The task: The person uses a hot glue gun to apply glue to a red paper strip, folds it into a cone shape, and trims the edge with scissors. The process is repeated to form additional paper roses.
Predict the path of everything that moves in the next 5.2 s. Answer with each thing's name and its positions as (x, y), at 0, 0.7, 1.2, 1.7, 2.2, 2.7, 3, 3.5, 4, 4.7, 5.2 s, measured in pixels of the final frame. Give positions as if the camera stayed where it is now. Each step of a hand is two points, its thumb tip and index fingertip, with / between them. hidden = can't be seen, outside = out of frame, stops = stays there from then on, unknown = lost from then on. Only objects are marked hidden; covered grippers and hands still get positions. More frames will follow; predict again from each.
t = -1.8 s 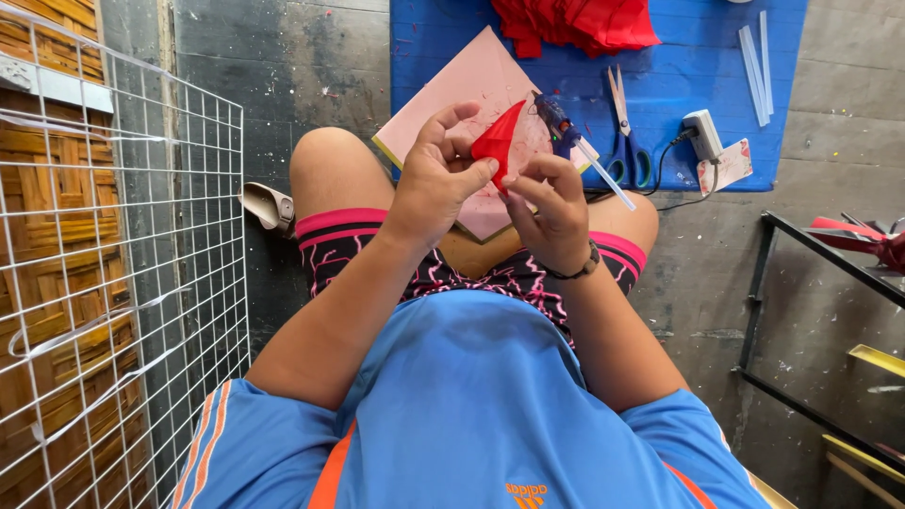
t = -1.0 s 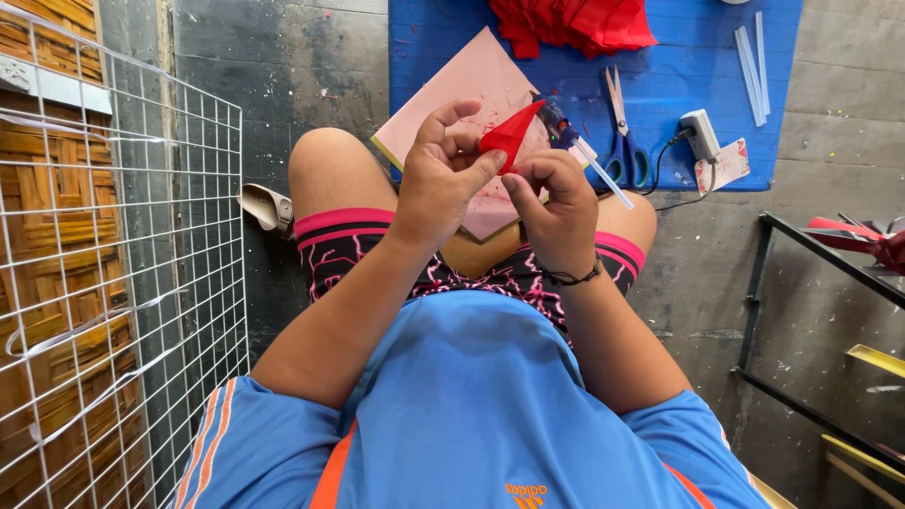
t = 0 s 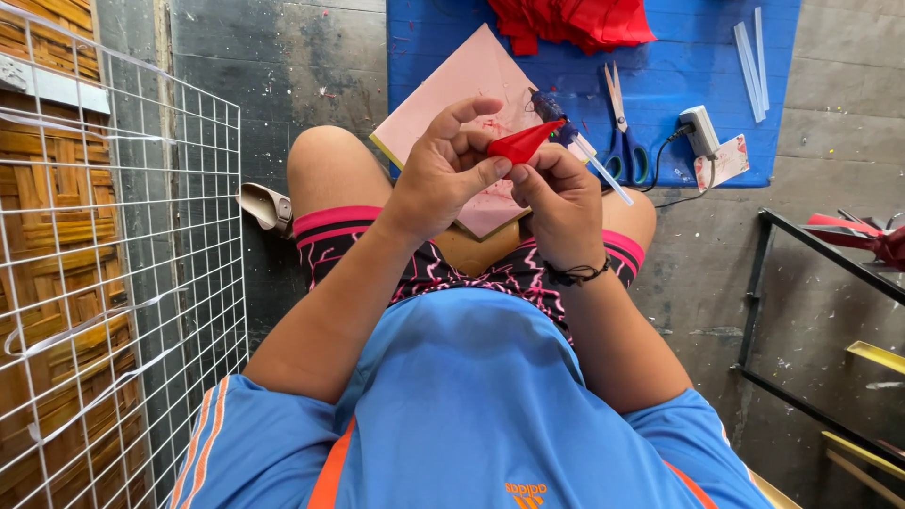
folded red paper petal: (519, 143) (516, 151) (506, 155) (507, 168) (501, 170) (499, 166) (502, 162) (508, 174) (503, 180) (508, 162) (510, 169)
left hand: (511, 166)/(495, 101) (511, 164)/(502, 121) (509, 179)/(509, 178) (512, 191)/(516, 189) (512, 188)/(517, 185) (502, 183)/(509, 182) (512, 175)/(512, 182) (514, 138)/(517, 153) (514, 148)/(516, 156) (503, 184)/(503, 183) (515, 193)/(507, 184)
right hand: (514, 165)/(519, 172) (543, 127)/(540, 128) (527, 137)/(540, 129) (529, 162)/(533, 158) (525, 176)/(519, 170) (554, 167)/(538, 144) (524, 173)/(520, 164) (517, 173)/(520, 191) stops

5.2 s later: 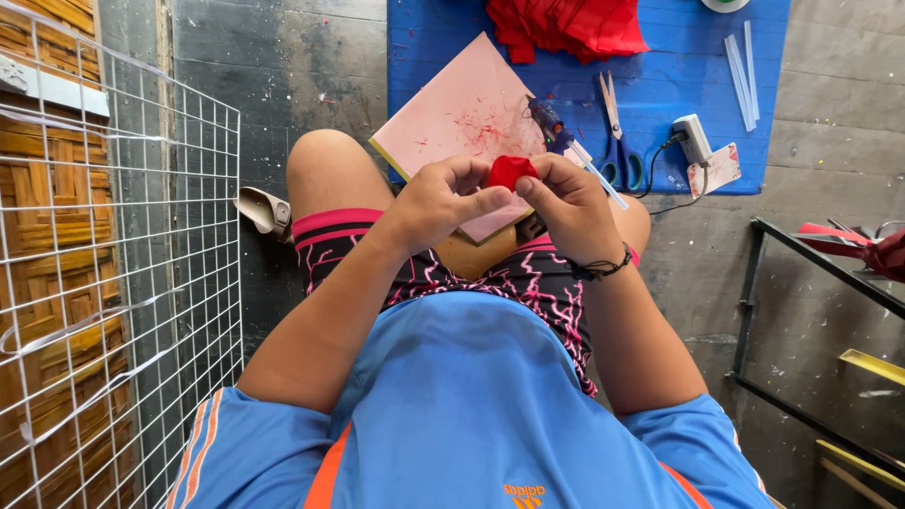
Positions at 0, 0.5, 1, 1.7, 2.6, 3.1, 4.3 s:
folded red paper petal: (509, 173) (508, 181) (506, 188) (499, 190) (465, 167) (475, 165) (515, 184)
blue-handled scissors: (617, 134) (617, 134) (617, 134) (617, 134) (617, 134) (617, 134) (559, 201)
left hand: (513, 196)/(506, 188) (497, 176)/(493, 191) (498, 177)/(494, 191) (498, 176)/(497, 184) (487, 177)/(482, 165) (485, 162)/(485, 164) (527, 178)/(519, 183)
right hand: (519, 181)/(519, 190) (516, 188)/(516, 198) (513, 192)/(514, 203) (505, 198)/(502, 198) (479, 156)/(472, 151) (635, 147)/(650, 130) (558, 286)/(563, 198)

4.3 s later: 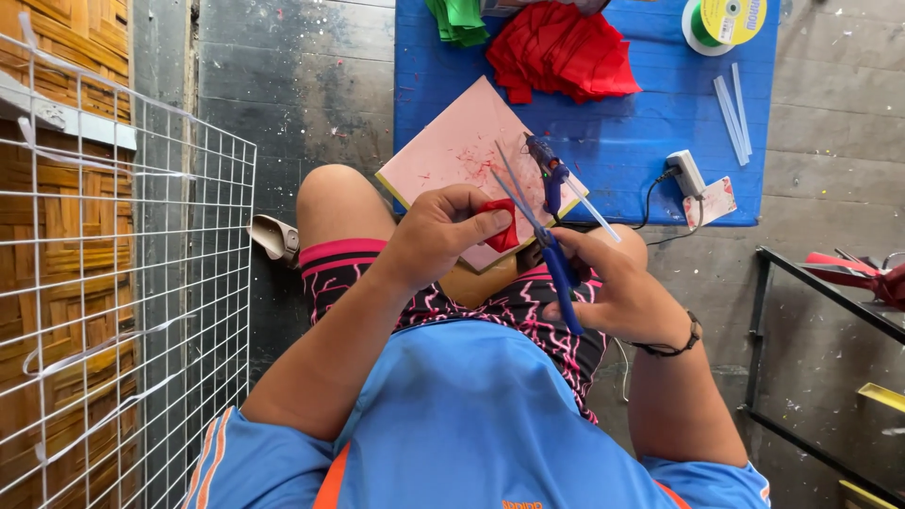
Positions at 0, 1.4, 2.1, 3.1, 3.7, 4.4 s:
folded red paper petal: (499, 223) (498, 220) (497, 212) (492, 208) stops
blue-handled scissors: (544, 238) (525, 237) (527, 235) (517, 241) stops
left hand: (511, 218)/(504, 222) (512, 211)/(502, 220) (506, 204)/(500, 213) (504, 198)/(496, 208) stops
right hand: (544, 318)/(549, 234) (521, 302)/(524, 236) (519, 304)/(518, 238) (511, 310)/(512, 252) stops

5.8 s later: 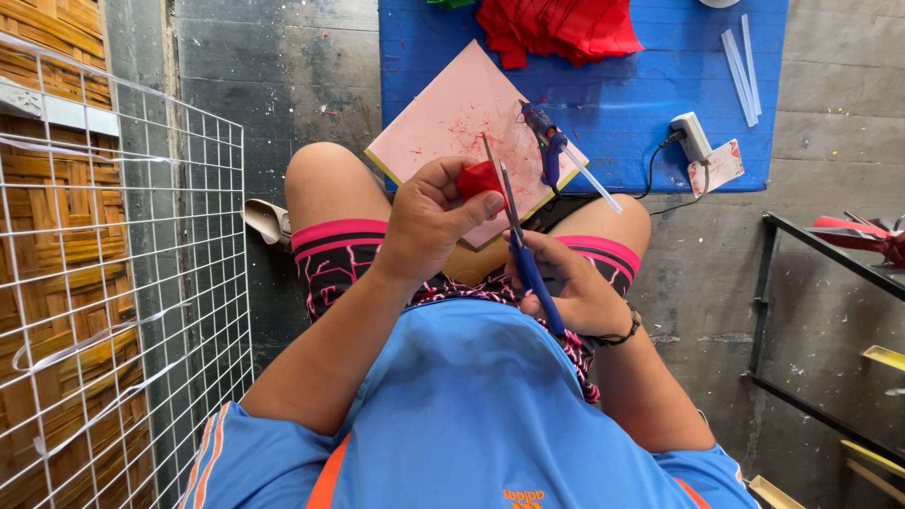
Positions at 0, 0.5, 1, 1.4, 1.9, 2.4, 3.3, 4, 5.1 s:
folded red paper petal: (479, 181) (480, 180) (471, 220) (464, 205) (452, 184) (453, 179) (493, 163) (497, 169) (491, 174)
blue-handled scissors: (515, 232) (546, 208) (673, 151) (637, 158) (635, 148) stops
blue hot glue gun: (547, 134) (547, 134) (547, 134) (547, 134) (549, 126) (592, 107) (609, 136) (613, 120) (650, 122)
left hand: (498, 202)/(482, 166) (490, 198)/(477, 166) (480, 237)/(473, 212) (472, 217)/(464, 192) (461, 191)/(449, 170) (464, 185)/(454, 164) (505, 174)/(494, 148) (505, 182)/(496, 156) (499, 185)/(491, 161)
right hand: (519, 310)/(512, 236) (527, 280)/(535, 214) (659, 202)/(678, 169) (625, 185)/(640, 176) (530, 159)/(554, 137) (578, 148)/(574, 146) (583, 203)/(579, 205) (576, 200)/(576, 208) (594, 208)/(591, 199)

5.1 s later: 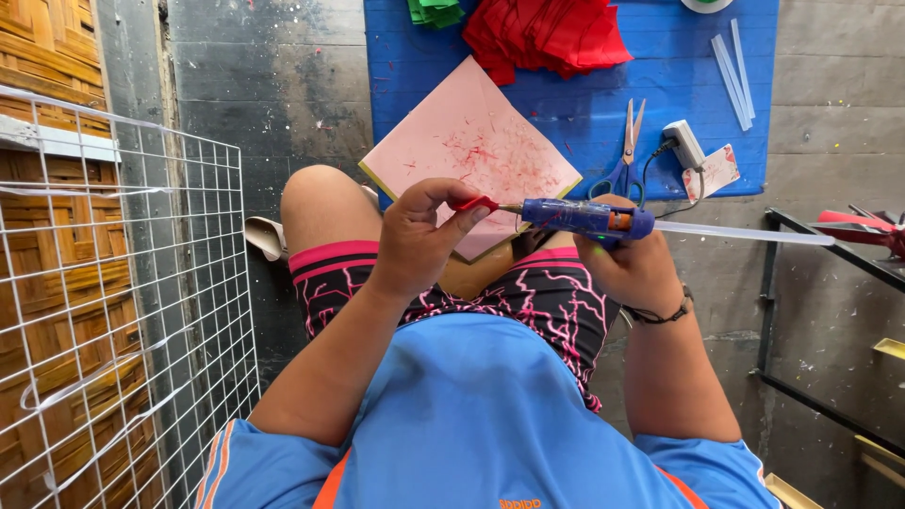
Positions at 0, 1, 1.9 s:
folded red paper petal: (475, 204) (442, 206) (400, 268)
blue hot glue gun: (585, 219) (566, 174) (531, 211)
left hand: (484, 214)/(474, 191) (452, 212)/(433, 187) (412, 275)/(394, 247)
right hand: (581, 230)/(577, 221) (536, 188)/(560, 191) (527, 197)/(561, 167)

